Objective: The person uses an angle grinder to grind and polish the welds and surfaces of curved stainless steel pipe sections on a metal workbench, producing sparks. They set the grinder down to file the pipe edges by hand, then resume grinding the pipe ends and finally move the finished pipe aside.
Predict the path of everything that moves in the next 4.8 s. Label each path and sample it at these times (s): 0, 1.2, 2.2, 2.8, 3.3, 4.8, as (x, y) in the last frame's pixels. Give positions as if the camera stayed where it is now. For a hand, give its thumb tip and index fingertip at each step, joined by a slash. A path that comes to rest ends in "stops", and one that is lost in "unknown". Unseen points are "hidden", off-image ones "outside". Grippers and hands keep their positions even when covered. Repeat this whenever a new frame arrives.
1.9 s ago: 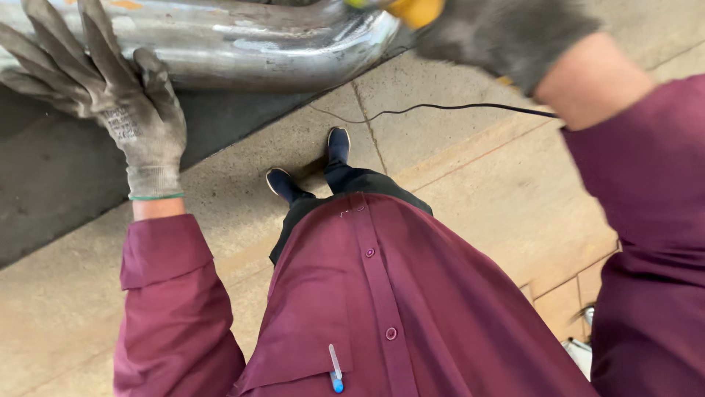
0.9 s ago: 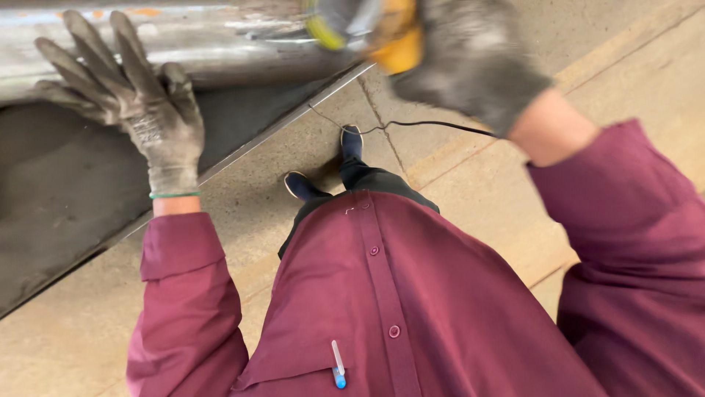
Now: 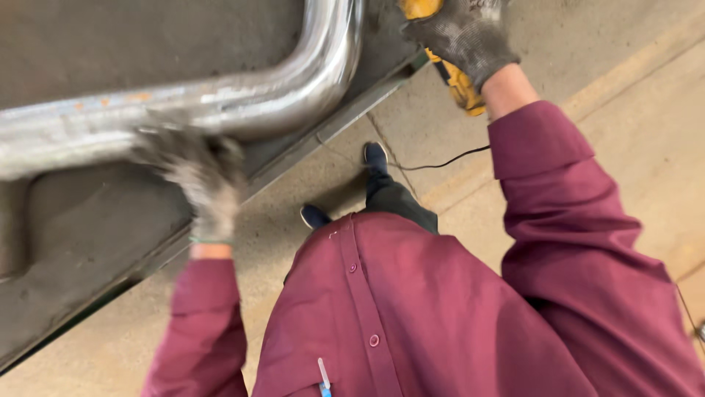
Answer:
long bent stainless steel pipe: (171, 116) (224, 111) (225, 113) (233, 122) (188, 49) outside
left hand: (224, 144)/(188, 108) (560, 30)/outside outside (255, 131)/(247, 103) (232, 114)/(159, 29) (169, 10)/outside

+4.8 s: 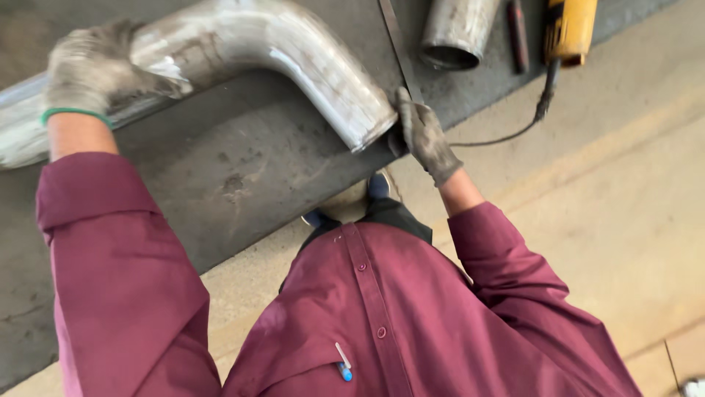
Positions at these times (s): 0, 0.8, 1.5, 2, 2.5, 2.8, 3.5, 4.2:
long bent stainless steel pipe: (187, 53) (234, 87) (131, 97) (167, 80) (213, 87) (208, 78) (175, 92) (285, 139)
yellow angle grinder: (571, 26) (571, 26) (571, 26) (571, 26) (571, 26) outside outside (584, 131)
left hand: (187, 96)/(138, 10) (253, 93)/(224, 32) (91, 124)/(53, 63) (317, 148)/(236, 64) (353, 158)/(256, 95) (317, 157)/(247, 128) (315, 176)/(270, 164) (523, 204)/(492, 134)
right hand: (400, 94)/(388, 109) (445, 52)/(439, 60) (338, 105)/(329, 99) (337, 79)/(325, 70) (480, 26)/(454, 28) outside outside (594, 149)/(599, 80)

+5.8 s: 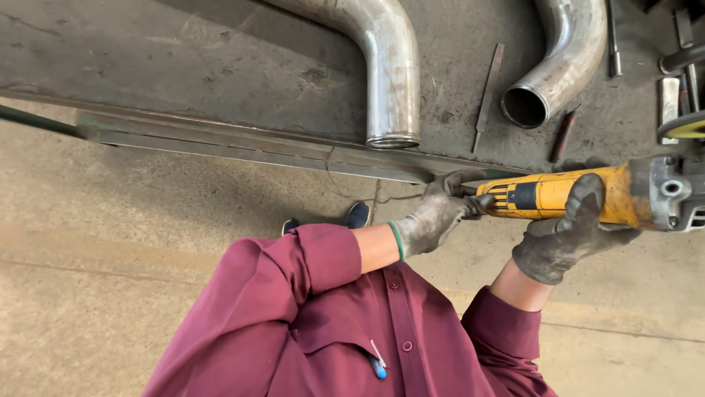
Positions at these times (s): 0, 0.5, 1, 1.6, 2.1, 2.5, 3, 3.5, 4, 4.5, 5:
long bent stainless steel pipe: (347, 11) (358, 13) outside outside outside outside outside outside outside outside outside
yellow angle grinder: (600, 195) (613, 210) (585, 191) (592, 104) (597, 76) (590, 97) (579, 94) (565, 116) (586, 93) (619, 51) (612, 99)
left hand: (491, 200)/(488, 173) (379, 135)/(388, 91) (452, 52)/outside (412, 85)/outside (416, 81)/outside (410, 76)/outside (420, 69)/outside (416, 75)/outside (413, 78)/outside (414, 80)/outside (423, 77)/outside
right hand: (589, 183)/(641, 183) (595, 206)/(629, 190) (530, 194)/(560, 177) (490, 136)/(528, 95) (470, 125)/(510, 68) (479, 151)/(511, 103) (469, 148)/(498, 88) (477, 165)/(509, 123) (473, 147)/(509, 97) (488, 123)/(536, 67) (512, 151)/(563, 106)

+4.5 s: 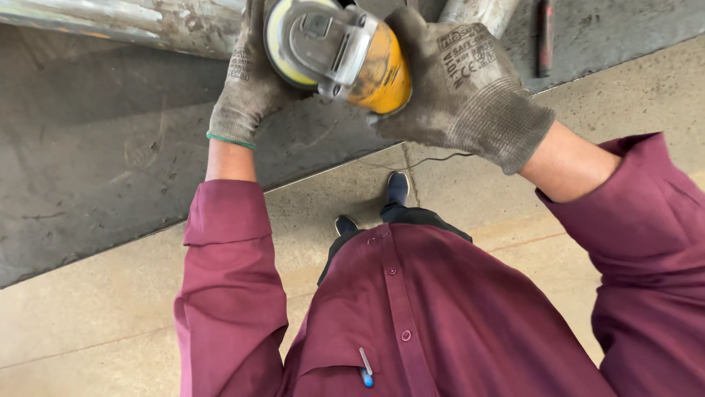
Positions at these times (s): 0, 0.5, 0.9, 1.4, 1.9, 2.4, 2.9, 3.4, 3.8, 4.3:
long bent stainless steel pipe: (182, 24) (187, 29) (187, 26) (179, 9) (174, 19) (172, 16) (179, 16) stops
yellow angle grinder: (377, 68) (416, 100) (400, 96) (516, 42) (496, 55) (419, 40) (478, 51) (449, 127) (490, 72) (423, 119)
left hand: (325, 85)/outside (332, 76)/outside (320, 71)/outside (340, 78)/outside (332, 84)/outside (331, 87)/outside (330, 88)/outside (329, 87)/outside (330, 83)/outside (324, 76)/outside
right hand: (379, 127)/(397, 37) (426, 138)/(457, 60) (405, 147)/(427, 72) (437, 112)/(474, 35) (437, 129)/(464, 39) (387, 112)/(408, 26) (428, 127)/(448, 35) (397, 180)/(399, 119) (414, 129)/(429, 50) (397, 169)/(413, 97)

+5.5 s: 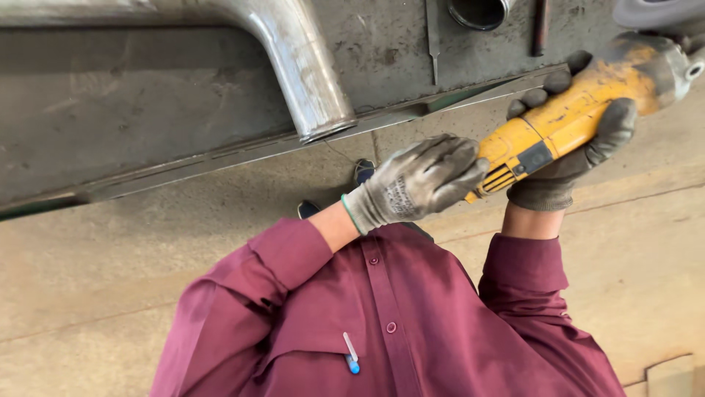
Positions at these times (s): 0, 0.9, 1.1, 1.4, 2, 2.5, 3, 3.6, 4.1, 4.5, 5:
long bent stainless steel pipe: (193, 11) (193, 11) (193, 11) outside outside outside outside outside outside outside outside
yellow angle grinder: (584, 105) outside outside outside outside outside hidden hidden hidden hidden hidden
red-handled deburring tool: (541, 28) (541, 28) (541, 28) (541, 28) (536, 1) (466, 5) outside (429, 0) (421, 19) (391, 36) (364, 60)
left hand: (460, 189)/(484, 161) (495, 163)/(516, 102) (360, 142)/(347, 90) (299, 136)/(298, 100) outside (366, 23)/outside (358, 47)/outside (365, 42)/outside (360, 37)/outside (358, 30)/outside (363, 38)/outside
right hand: (633, 113)/(578, 76) (570, 41)/(581, 32) (575, 17)/(593, 6) outside (517, 21)/(542, 9) (452, 33)/outside (443, 16)/outside (442, 17)/(447, 4) (426, 48)/(442, 36) (388, 66)/(399, 43) (346, 70)/(359, 94)

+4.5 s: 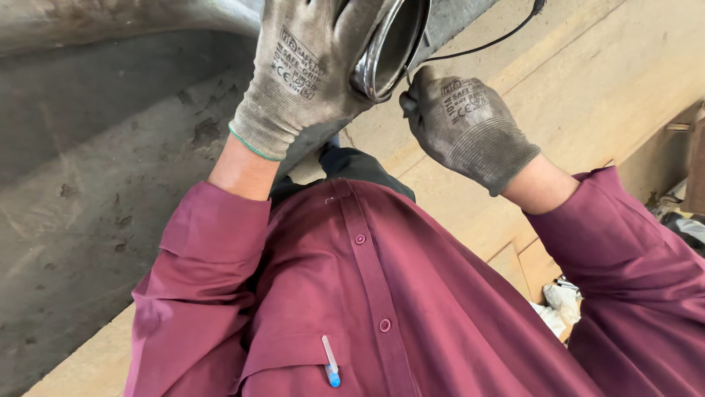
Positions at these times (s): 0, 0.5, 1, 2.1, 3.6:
long bent stainless steel pipe: (138, 18) (123, 2) outside hidden (210, 258)
red-handled deburring tool: (410, 81) (395, 119) (429, 165) (417, 178) (292, 139)
right hand: (409, 106)/(417, 83) (381, 136)/(399, 153) (393, 82)/(388, 129) (408, 172)/(400, 182) (296, 146)/(297, 135)

